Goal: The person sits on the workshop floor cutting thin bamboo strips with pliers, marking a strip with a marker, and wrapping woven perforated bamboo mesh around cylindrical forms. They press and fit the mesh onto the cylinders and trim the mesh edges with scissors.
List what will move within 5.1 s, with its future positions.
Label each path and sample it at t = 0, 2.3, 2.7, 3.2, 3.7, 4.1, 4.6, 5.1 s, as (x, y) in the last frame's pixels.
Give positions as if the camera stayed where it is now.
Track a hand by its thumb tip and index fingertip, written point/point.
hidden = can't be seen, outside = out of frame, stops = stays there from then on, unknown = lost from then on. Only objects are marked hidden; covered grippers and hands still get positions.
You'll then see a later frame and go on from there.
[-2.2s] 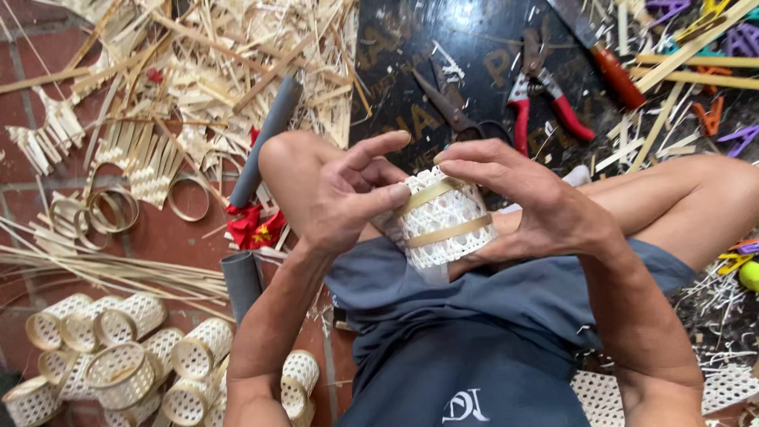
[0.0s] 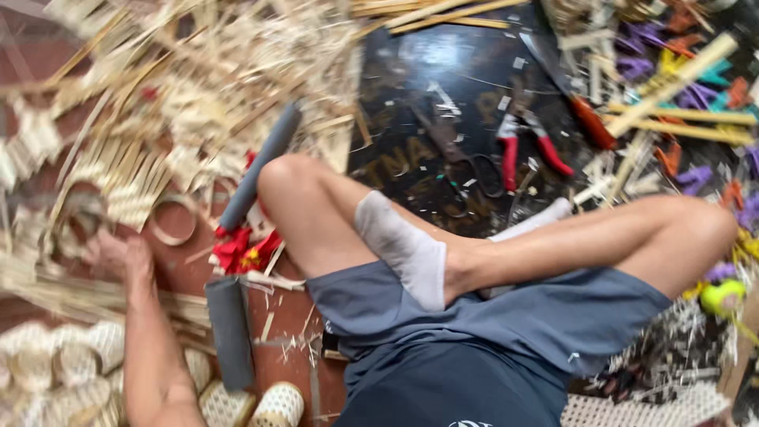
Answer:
narrow perforated bamboo mesh strip: hidden hidden hidden outside outside outside (497, 236) (280, 200)
left hand: (122, 216)/(110, 213) (198, 130)/(182, 121) (235, 101)/(219, 85) unknown
right hand: (724, 361)/(723, 359) outside outside outside outside outside (495, 282)/(488, 251) (377, 269)/(364, 252)

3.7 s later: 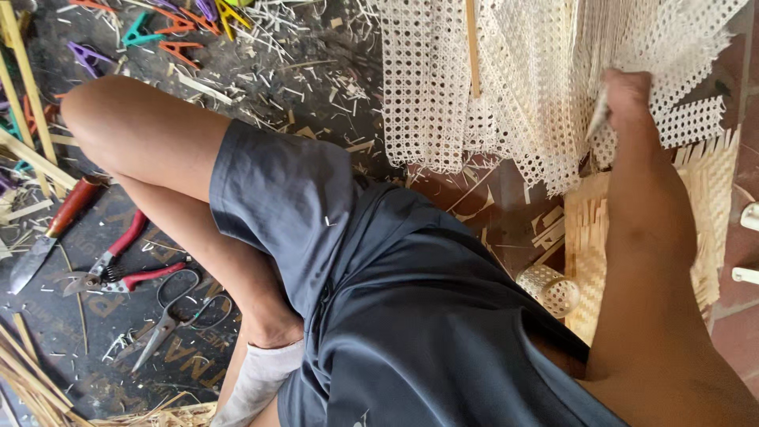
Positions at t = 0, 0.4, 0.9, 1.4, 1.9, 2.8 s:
narrow perforated bamboo mesh strip: (658, 53) outside (127, 349) outside outside outside
black-handled metal scissors: (170, 318) (170, 318) (170, 318) (170, 318) (154, 272) (116, 346)
right hand: (638, 57)/(628, 60) outside (178, 334)/(155, 339) (219, 408)/(213, 413) (186, 258)/(157, 253) (163, 345)/(132, 352)

